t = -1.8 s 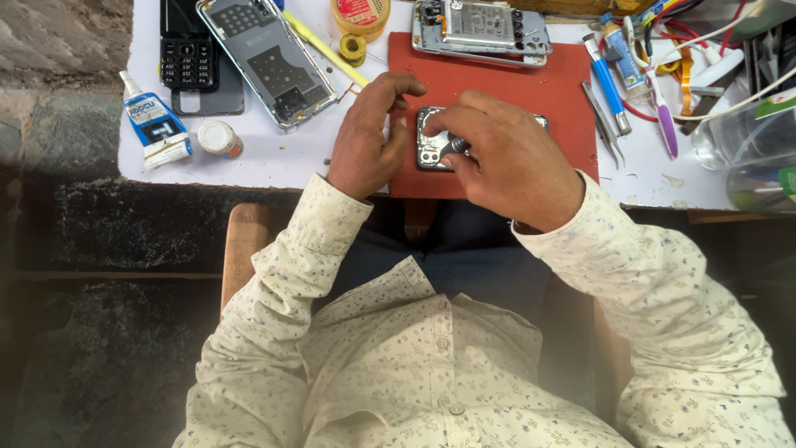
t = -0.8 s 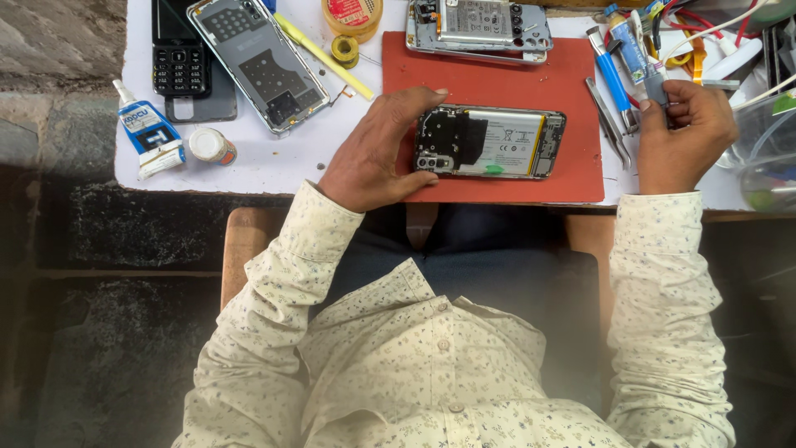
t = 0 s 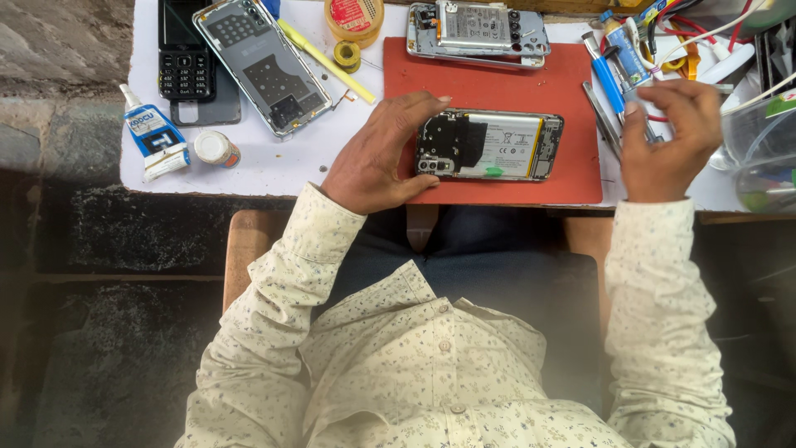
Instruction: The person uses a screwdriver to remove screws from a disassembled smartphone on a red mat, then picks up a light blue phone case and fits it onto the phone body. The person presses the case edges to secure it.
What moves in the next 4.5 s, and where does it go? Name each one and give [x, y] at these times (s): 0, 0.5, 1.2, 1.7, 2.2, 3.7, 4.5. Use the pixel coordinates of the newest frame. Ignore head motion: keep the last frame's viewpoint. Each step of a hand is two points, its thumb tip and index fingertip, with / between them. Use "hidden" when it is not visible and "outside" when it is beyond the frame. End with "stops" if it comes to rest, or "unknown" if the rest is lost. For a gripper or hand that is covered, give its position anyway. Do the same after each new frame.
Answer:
opened smartphone body with white battery: [489, 146] [482, 147] [479, 146] [483, 149] [483, 150] [505, 168] [505, 168]
left hand: [435, 187]/[443, 100] [432, 184]/[448, 110] [431, 184]/[431, 96] [429, 187]/[430, 101] [430, 187]/[432, 105] [246, 59]/[175, 8] [235, 31]/[221, 7]
right hand: [630, 120]/[636, 97] [462, 112]/[462, 103] [531, 107]/[526, 100] [613, 159]/[616, 155] [601, 135]/[607, 122] [600, 213]/[604, 206] [597, 215]/[599, 209]

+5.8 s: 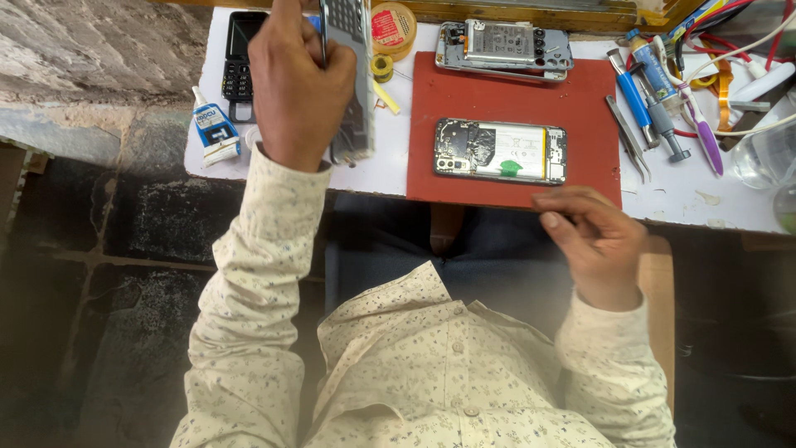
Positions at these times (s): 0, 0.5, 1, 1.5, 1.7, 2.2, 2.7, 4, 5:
light blue phone back case: [350, 75] [418, 154] [430, 178] [443, 200] [445, 206] [449, 252] [453, 221] [483, 217] [524, 226]
left hand: [329, 43]/[319, 18] [400, 155]/[346, 99] [417, 178]/[356, 123] [437, 175]/[431, 158] [442, 180]/[436, 163] [438, 227]/[433, 212] [441, 199]/[432, 186] [475, 203]/[460, 189] [499, 230]/[483, 216]
right hand: [546, 216]/[546, 201] [441, 150]/[448, 123] [457, 146]/[458, 135] [456, 176]/[459, 166] [459, 178]/[467, 167] [456, 226]/[460, 213] [475, 195]/[475, 185] [497, 201]/[505, 188] [714, 198]/[718, 200]

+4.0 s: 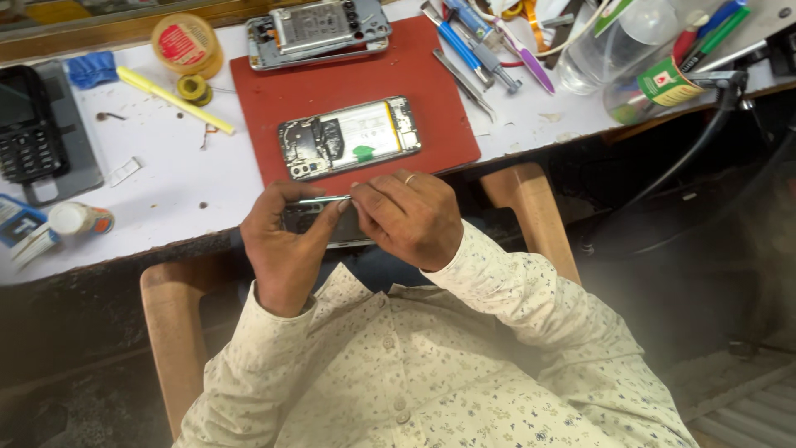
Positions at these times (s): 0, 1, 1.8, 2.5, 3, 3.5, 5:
light blue phone back case: [350, 219] [393, 213] [388, 208] [388, 210] [378, 229] [376, 265] [415, 166]
left hand: [341, 206]/[319, 197] [374, 224]/[345, 219] [374, 221]/[346, 220] [371, 222]/[343, 221] [353, 228]/[333, 210] [349, 250]/[339, 231] [407, 199]/[404, 181]
right hand: [356, 198]/[355, 185] [568, 117]/[570, 117] [573, 124]/[575, 122] [554, 125]/[570, 123] [563, 113]/[564, 113] [401, 255]/[374, 184] [428, 156]/[452, 88]

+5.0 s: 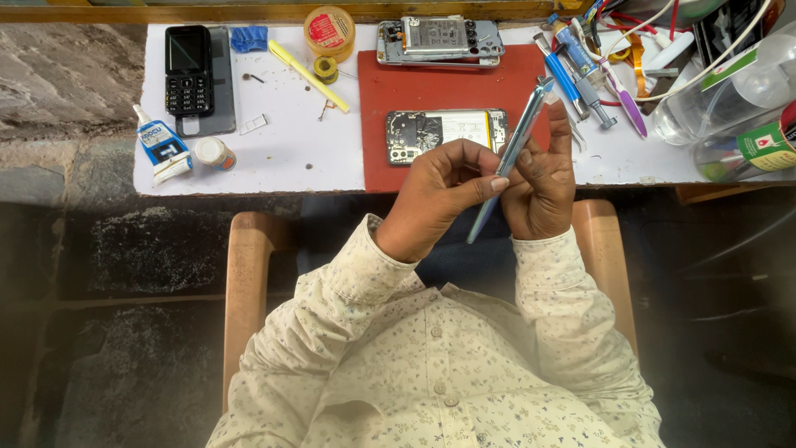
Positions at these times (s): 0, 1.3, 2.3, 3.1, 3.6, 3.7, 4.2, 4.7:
light blue phone back case: [509, 162] [508, 169] [508, 175] [495, 175] [496, 183] [498, 184] [499, 178] [499, 176]
left hand: [501, 184]/[499, 170] [497, 180]/[500, 181] [502, 196]/[498, 188] [479, 177]/[485, 177] [486, 180]/[489, 186] [489, 182]/[492, 188] [484, 180]/[493, 182] [482, 179]/[490, 179]
right hand: [521, 156]/[554, 103] [519, 159]/[540, 113] [516, 167]/[534, 115] [509, 164]/[527, 120] [504, 171]/[505, 127] [504, 172]/[502, 126] [509, 167]/[526, 123] [510, 167]/[533, 122]

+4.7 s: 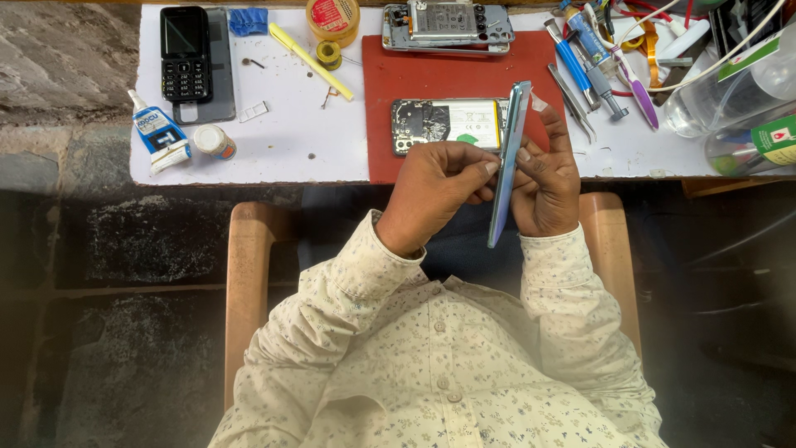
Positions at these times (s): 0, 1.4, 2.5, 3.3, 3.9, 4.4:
light blue phone back case: [509, 164] [466, 125] [476, 122] [478, 113] [483, 116] [483, 118]
left hand: [492, 167]/[499, 167] [459, 140]/[452, 130] [463, 142]/[462, 132] [471, 142]/[471, 132] [477, 145]/[475, 138] [479, 142]/[478, 133]
right hand: [520, 154]/[544, 108] [484, 136]/[491, 130] [474, 136]/[490, 127] [481, 132]/[502, 122] [482, 134]/[530, 107] [491, 127]/[527, 108]

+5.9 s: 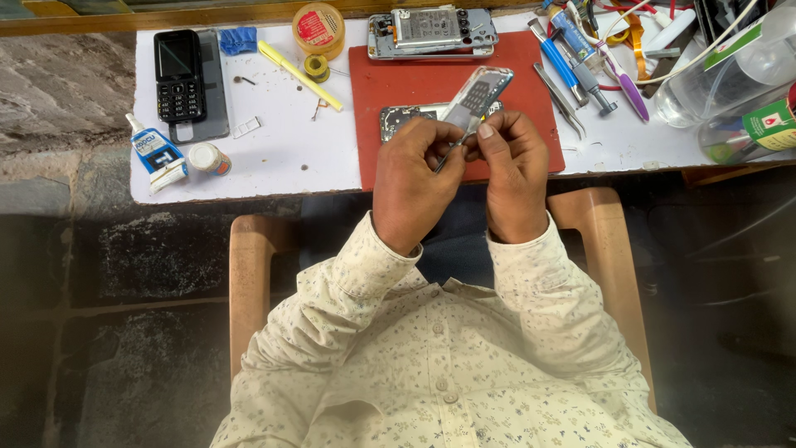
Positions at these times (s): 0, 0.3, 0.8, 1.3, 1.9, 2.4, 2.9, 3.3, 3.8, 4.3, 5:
light blue phone back case: [463, 121] [459, 117] [460, 116] [451, 113] [446, 117] [447, 116] [449, 116] [449, 116] [450, 114] [460, 115] [477, 132]
left hand: [462, 150]/[457, 137] [458, 149]/[454, 135] [458, 146]/[456, 134] [452, 144]/[449, 129] [455, 147]/[452, 133] [456, 148]/[451, 132] [456, 150]/[453, 135] [457, 148]/[452, 133] [452, 150]/[453, 135] [461, 142]/[455, 128] [457, 133]/[461, 139]
right hand: [485, 128]/[481, 129] [490, 124]/[486, 124] [471, 130]/[474, 131] [484, 125]/[478, 122] [484, 117]/[475, 121] [482, 117]/[473, 122] [479, 118]/[475, 118] [472, 122]/[478, 116] [461, 135]/[480, 105] [486, 138]/[486, 113] [483, 148]/[481, 122]

